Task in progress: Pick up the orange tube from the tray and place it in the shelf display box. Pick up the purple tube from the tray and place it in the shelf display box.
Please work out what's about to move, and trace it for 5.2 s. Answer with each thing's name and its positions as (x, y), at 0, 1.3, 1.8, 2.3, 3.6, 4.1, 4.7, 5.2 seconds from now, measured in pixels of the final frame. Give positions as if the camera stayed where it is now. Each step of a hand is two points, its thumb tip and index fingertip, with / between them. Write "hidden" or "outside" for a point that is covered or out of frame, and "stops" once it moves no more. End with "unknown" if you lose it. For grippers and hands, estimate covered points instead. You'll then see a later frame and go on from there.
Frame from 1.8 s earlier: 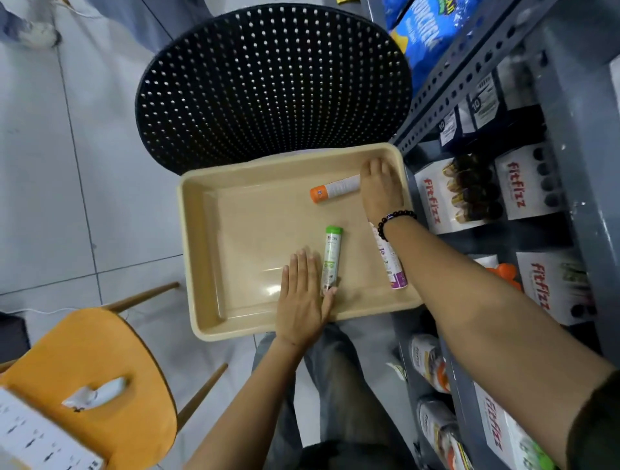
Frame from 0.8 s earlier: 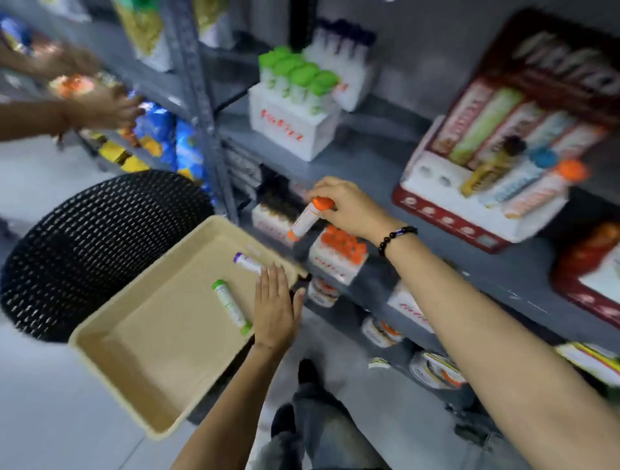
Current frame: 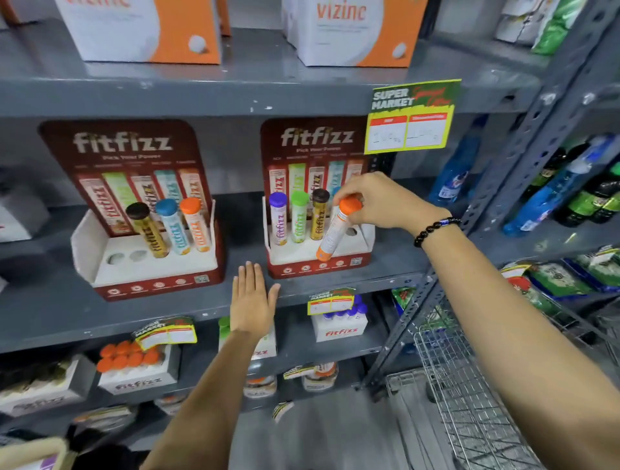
orange-capped white tube: (337, 229) (359, 204) (358, 205) (356, 211) hidden hidden hidden hidden
purple-capped white tube: outside outside outside outside outside outside outside (10, 290)
left hand: (279, 280)/(253, 264) (277, 281)/(257, 263) (277, 281)/(256, 263) (277, 281)/(257, 263) outside outside outside (11, 341)/(6, 335)
right hand: (349, 219)/(335, 208) (365, 187)/(363, 185) (365, 187)/(362, 182) (359, 199)/(354, 184) outside outside outside outside

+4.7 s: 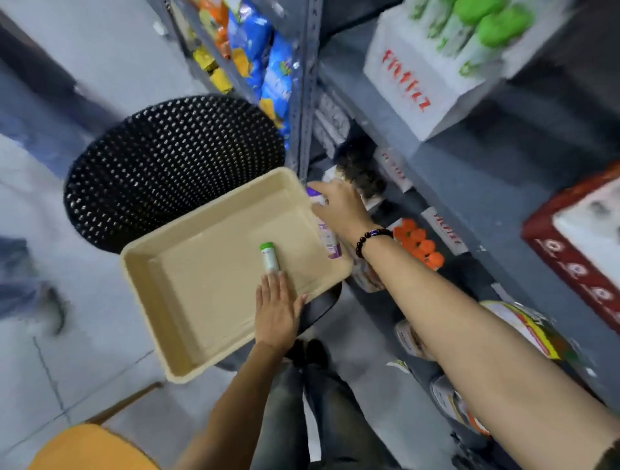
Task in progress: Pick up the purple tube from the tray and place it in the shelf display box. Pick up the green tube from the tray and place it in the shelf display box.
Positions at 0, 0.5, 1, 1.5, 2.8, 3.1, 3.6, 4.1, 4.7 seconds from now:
purple-capped white tube: (324, 223) (580, 202) outside outside outside stops
green-capped white tube: (272, 266) (272, 266) (272, 266) (272, 266) (272, 266) (272, 266) (272, 266) (269, 273) (345, 207)
left hand: (303, 286)/(281, 280) (481, 219)/(450, 186) (514, 235)/(507, 189) (515, 236)/(510, 189) (434, 230)/(410, 197) (312, 259)/(292, 253) (268, 297)/(246, 293) (267, 303)/(252, 298) (305, 265)/(289, 261)
right hand: (320, 205)/(310, 195) outside outside outside outside (360, 196)/(347, 178) (268, 248)/(277, 245) (262, 253)/(264, 255) (343, 169)/(342, 149)

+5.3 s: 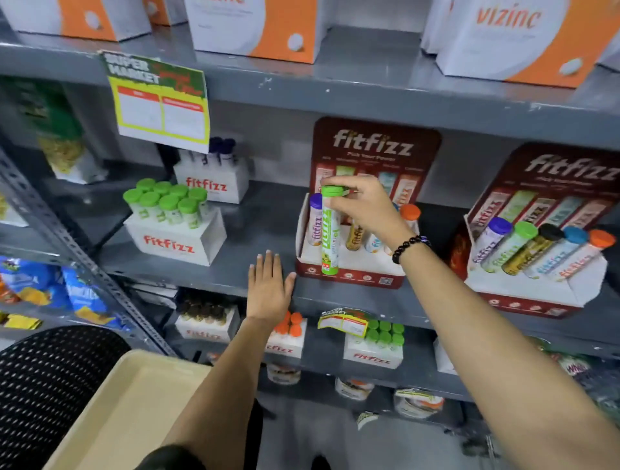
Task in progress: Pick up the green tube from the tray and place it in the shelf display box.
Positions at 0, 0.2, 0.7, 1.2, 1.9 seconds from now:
green-capped white tube: (330, 231) (343, 223) (339, 217) (337, 217) (341, 223)
left hand: (294, 269)/(275, 261) (296, 274)/(281, 258) (291, 280)/(281, 275) (294, 277)/(283, 263) (296, 275)/(281, 257)
right hand: (327, 203)/(322, 183) (343, 204)/(336, 178) (347, 205)/(328, 192) (347, 209)/(325, 195) (353, 213)/(355, 179)

